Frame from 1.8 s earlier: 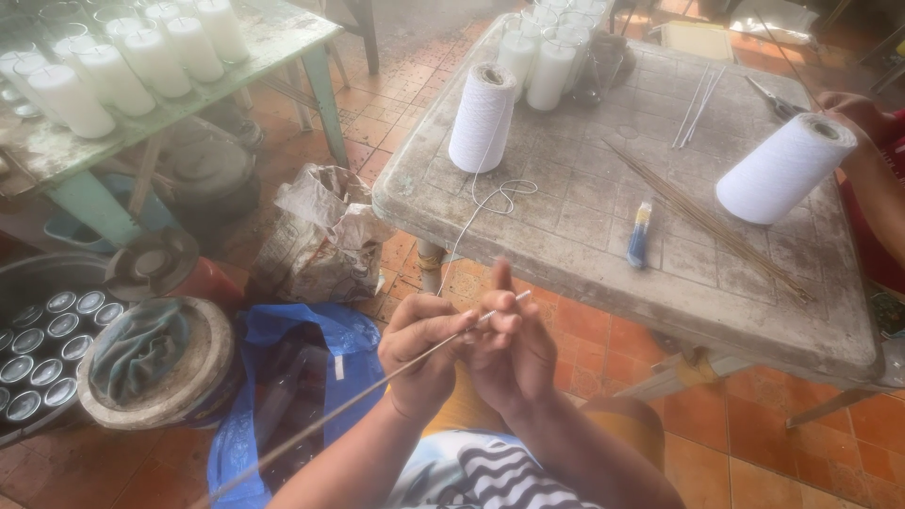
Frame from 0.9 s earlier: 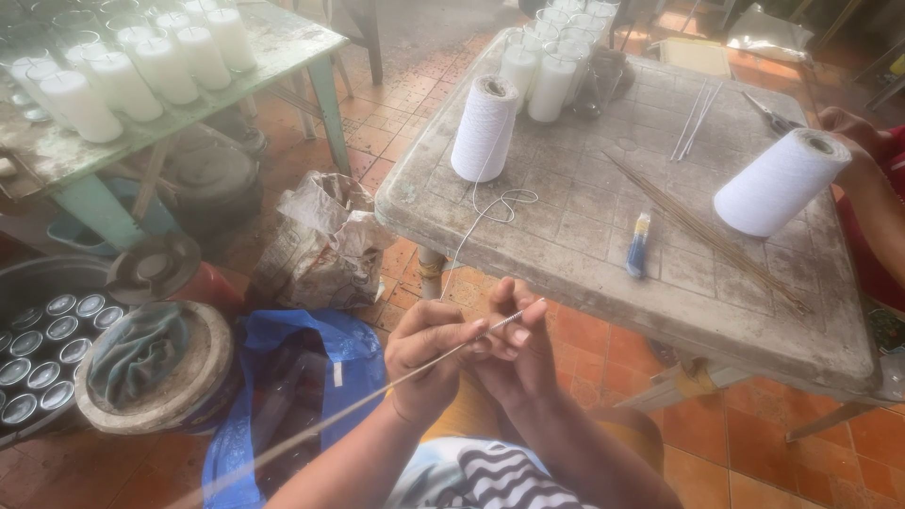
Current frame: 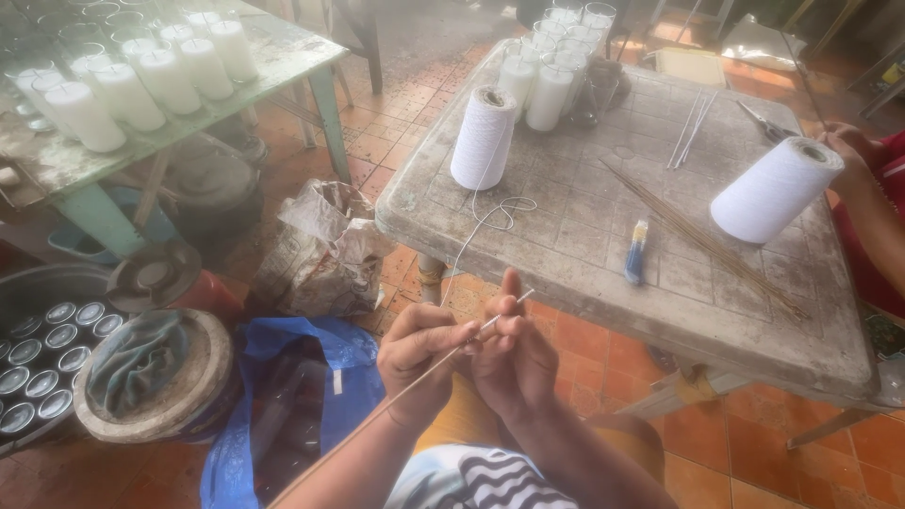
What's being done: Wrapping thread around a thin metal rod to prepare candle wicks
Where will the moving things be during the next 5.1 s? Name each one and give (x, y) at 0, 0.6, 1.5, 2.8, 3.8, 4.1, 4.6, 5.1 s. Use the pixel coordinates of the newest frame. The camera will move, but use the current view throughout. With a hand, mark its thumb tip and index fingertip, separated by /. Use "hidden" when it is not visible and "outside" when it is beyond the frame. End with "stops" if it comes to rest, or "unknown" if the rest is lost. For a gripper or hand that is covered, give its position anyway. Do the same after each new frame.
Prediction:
long thin rod: (389, 403) (382, 398) (380, 397) (386, 390) (382, 389) (387, 393) (391, 389) (378, 382)
right hand: (521, 320)/(518, 290) (517, 314)/(518, 285) (540, 312)/(522, 315) (544, 317)/(536, 311) (546, 317)/(526, 317) (527, 318)/(527, 290) (546, 321)/(532, 288) (545, 319)/(532, 317)

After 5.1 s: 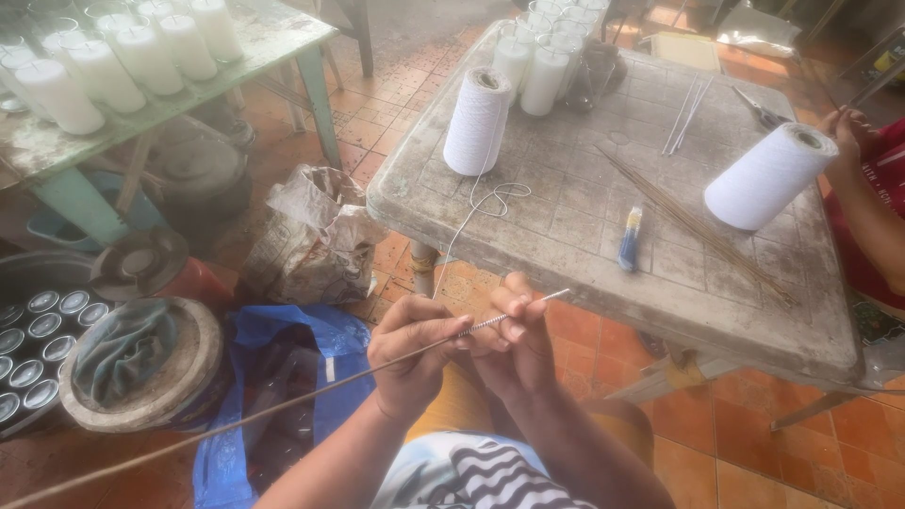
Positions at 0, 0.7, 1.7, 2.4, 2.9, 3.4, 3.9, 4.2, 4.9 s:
long thin rod: (371, 372) (376, 378) (372, 377) (367, 370) (375, 382) (374, 378) (365, 369) (358, 310) (357, 351)
left hand: (469, 341)/(468, 324) (465, 340)/(464, 325) (462, 335)/(463, 320) (463, 334)/(462, 321) (464, 340)/(464, 326) (460, 339)/(461, 325) (462, 334)/(459, 318) (438, 305)/(437, 292) (452, 323)/(448, 311)
right hand: (541, 307)/(528, 305) (542, 310)/(529, 295) (544, 300)/(533, 303) (543, 301)/(531, 303) (543, 299)/(528, 304) (540, 301)/(526, 304) (537, 294)/(530, 303) (512, 288)/(512, 301) (528, 288)/(520, 300)

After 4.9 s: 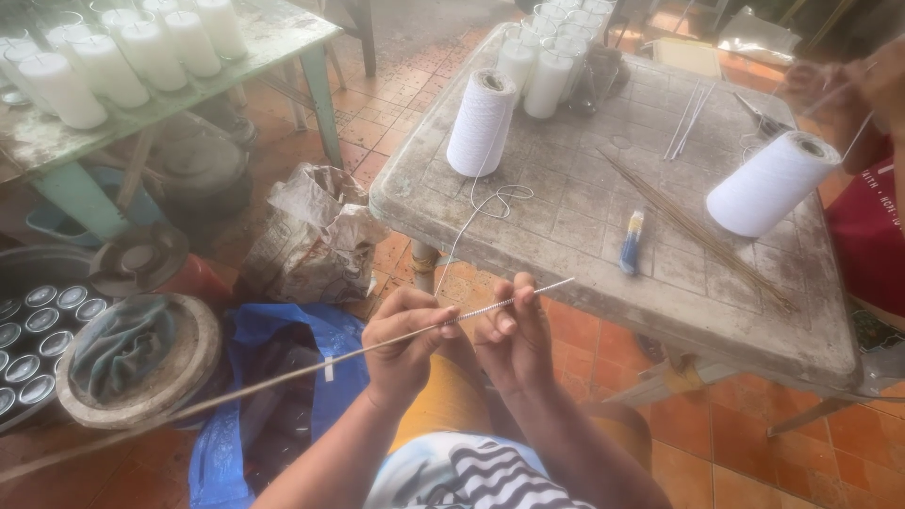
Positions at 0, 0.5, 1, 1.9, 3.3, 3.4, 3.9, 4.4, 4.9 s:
long thin rod: (361, 351) (360, 363) (359, 359) (366, 368) (366, 350) (365, 349) (366, 351) (367, 366) (372, 369)
right hand: (531, 290)/(523, 302) (533, 299)/(525, 310) (536, 301)/(526, 301) (535, 300)/(524, 273) (533, 293)/(528, 302) (538, 296)/(527, 303) (543, 301)/(532, 309) (540, 297)/(533, 302) (540, 304)/(539, 284)

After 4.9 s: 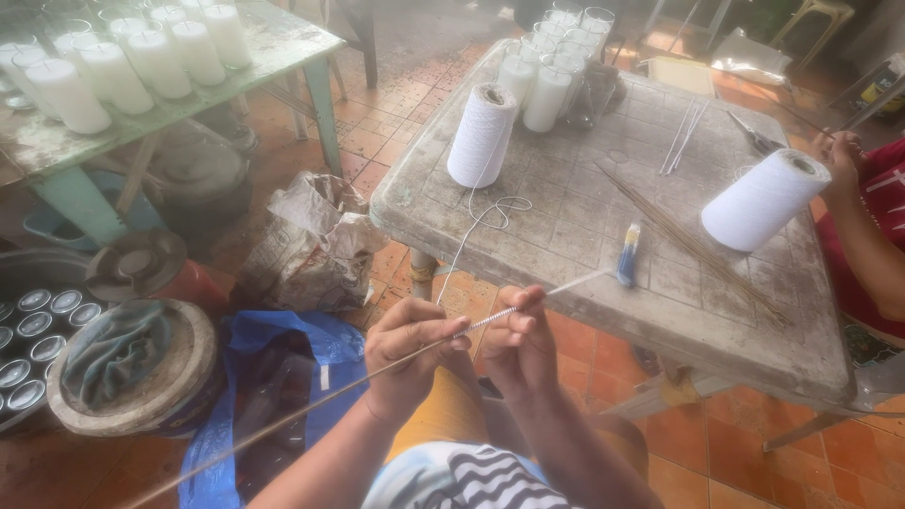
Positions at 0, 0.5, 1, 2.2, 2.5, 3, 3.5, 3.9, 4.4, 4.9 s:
long thin rod: (375, 373) (380, 376) (377, 376) (380, 345) (380, 352) (384, 359) (383, 357) (386, 362) stops
white thread strand: (465, 239) (468, 239) (470, 239) (475, 240) stops
right hand: (541, 311)/(541, 291) (546, 308)/(539, 296) (543, 307)/(539, 289) (535, 298)/(530, 305) (542, 298)/(533, 275) (553, 304)/(537, 303) (553, 303)/(541, 304) (555, 299)/(544, 309) (553, 300)/(543, 306) (555, 301)/(546, 302)

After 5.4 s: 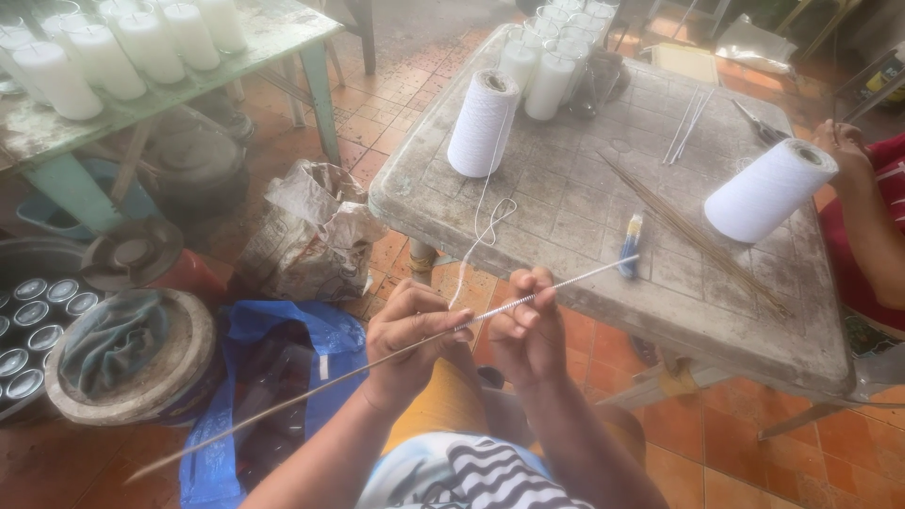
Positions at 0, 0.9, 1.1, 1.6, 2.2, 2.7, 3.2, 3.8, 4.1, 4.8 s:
long thin rod: (390, 356) (395, 359) (392, 356) (409, 358) (402, 353) stops
white thread strand: (482, 233) (480, 232) (476, 233) (476, 232) (473, 234) (471, 236) (472, 231) (455, 223) (472, 229) (464, 231)
right hand: (552, 292)/(545, 292) (550, 299)/(543, 274) (554, 296)/(544, 299) (545, 295)/(541, 296) (552, 300)/(538, 280) (561, 303)/(546, 297) (559, 300)/(546, 297) (568, 301)/(552, 293) (559, 296)/(552, 299) (574, 298)/(559, 299)

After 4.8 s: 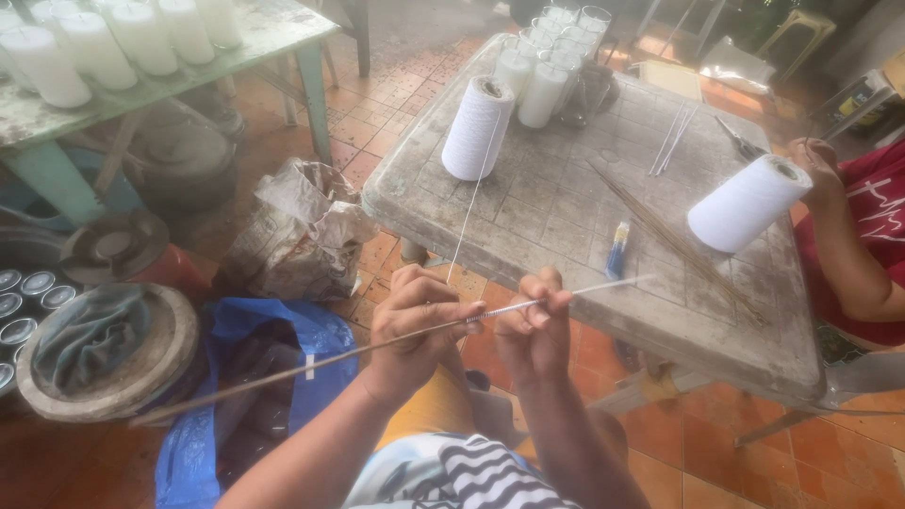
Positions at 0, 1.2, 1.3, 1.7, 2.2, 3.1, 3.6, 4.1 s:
long thin rod: (399, 338) (411, 334) (416, 334) (417, 335) stops
right hand: (568, 295)/(554, 296) (559, 289)/(555, 267) (561, 297)/(560, 278) (584, 302)/(565, 285) (580, 308)/(563, 296) (574, 295)/(562, 298) (574, 298)/(564, 299) (565, 288)/(559, 294)

